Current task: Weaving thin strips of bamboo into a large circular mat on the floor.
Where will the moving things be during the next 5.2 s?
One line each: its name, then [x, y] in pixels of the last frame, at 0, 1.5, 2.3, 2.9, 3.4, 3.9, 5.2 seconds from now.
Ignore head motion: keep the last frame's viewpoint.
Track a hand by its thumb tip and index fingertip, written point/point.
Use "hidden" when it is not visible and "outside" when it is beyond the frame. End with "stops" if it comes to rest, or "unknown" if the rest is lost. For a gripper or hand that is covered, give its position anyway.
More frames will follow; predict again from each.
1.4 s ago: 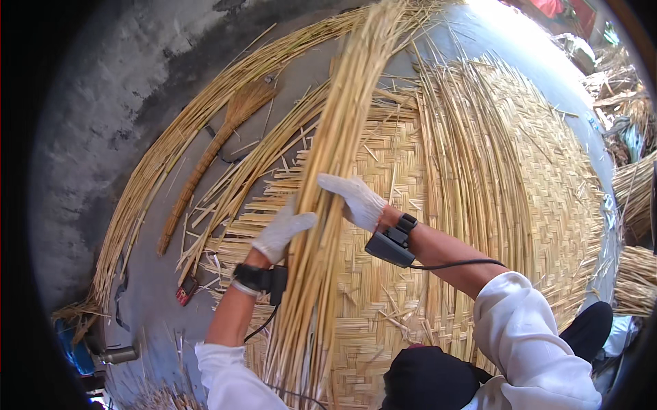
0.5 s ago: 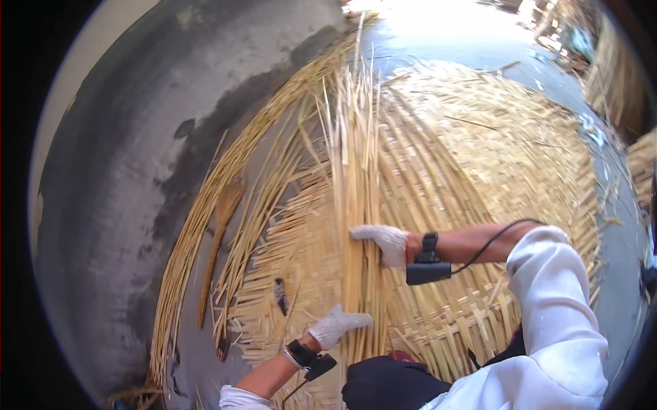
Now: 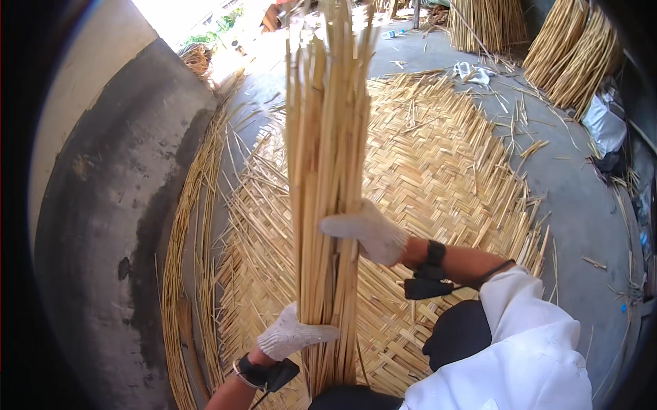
large bundle of bamboo strips: [328, 210] [365, 231] [320, 238] [274, 188] [322, 38] [579, 51] [548, 179]
left hand: [333, 333]/[333, 312] [372, 223]/[347, 242] [304, 279]/[278, 262] [335, 392]/[332, 381] unknown
right hand: [328, 222]/[315, 215] [350, 263]/[331, 265] [320, 218]/[303, 218] [292, 146]/[285, 148] [367, 25]/[333, 21] [608, 60]/[598, 39] [530, 193]/[541, 180]

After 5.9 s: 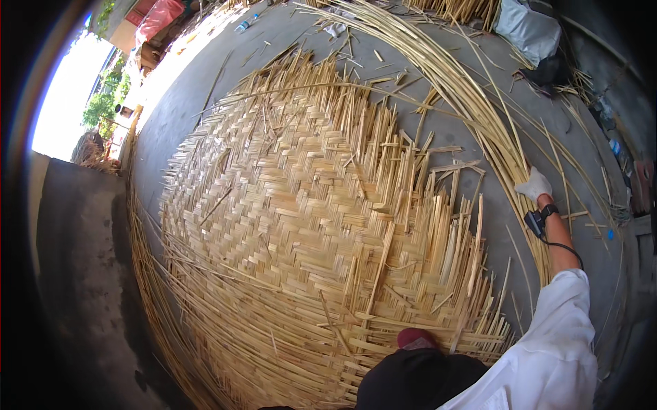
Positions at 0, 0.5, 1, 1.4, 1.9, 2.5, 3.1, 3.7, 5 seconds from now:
large bundle of bamboo strips: [498, 138] [499, 156] stops
small bundle of bamboo strips: [219, 386] [219, 386] [219, 386] [219, 386] [219, 386] [219, 386] [215, 374] outside [152, 291]
single long bamboo strip: [339, 85] [368, 88] hidden hidden hidden hidden hidden hidden hidden
left hand: [255, 387]/[255, 386] [253, 387]/[254, 385] outside outside outside outside outside outside outside
right hand: [522, 188]/[529, 173] [445, 139]/[449, 142] [511, 123]/[519, 106] [347, 207]/[343, 200] [259, 290]/[250, 286] [253, 397]/[241, 391] [266, 397]/[252, 387] [264, 397]/[250, 387] [123, 344]/[124, 341]

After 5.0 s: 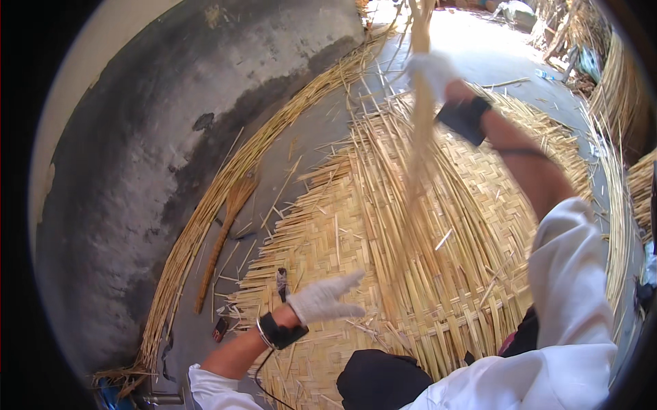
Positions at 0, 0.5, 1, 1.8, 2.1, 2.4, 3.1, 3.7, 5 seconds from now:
small bundle of bamboo strips: [422, 102] [620, 204] [645, 276] hidden hidden hidden hidden hidden hidden
single bent bamboo strip: hidden hidden hidden [602, 220] [604, 230] [603, 227] [535, 218] [473, 220] [614, 256]
left hand: [361, 310]/[358, 274] [429, 301]/[430, 284] [466, 268]/[463, 255] [458, 273]/[451, 261] [453, 274]/[445, 263] [453, 269]/[447, 258] [557, 222]/[549, 227] [442, 157]/[450, 157] [486, 259]/[480, 260]
right hand: [409, 70]/[407, 71] [639, 258]/[640, 257] [620, 336]/[621, 333] [591, 290]/[592, 287] [592, 302]/[594, 302] [592, 287]/[591, 289] [575, 288]/[571, 287] [534, 331]/[525, 323] [597, 326]/[594, 333]

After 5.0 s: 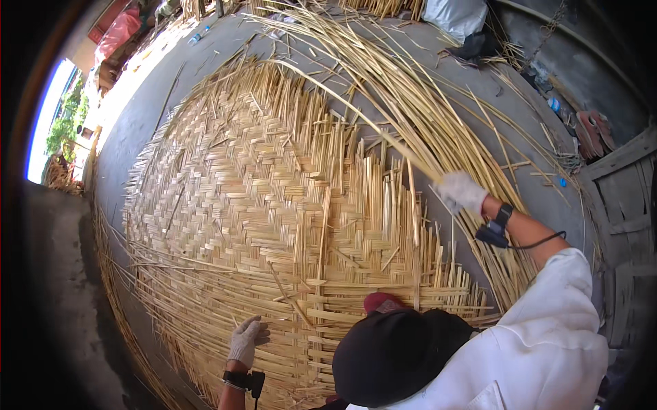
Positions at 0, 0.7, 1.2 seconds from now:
single bent bamboo strip: [364, 118] [420, 156] hidden
right hand: [444, 187]/[448, 194] [490, 269]/[497, 272] [474, 177]/[475, 178]

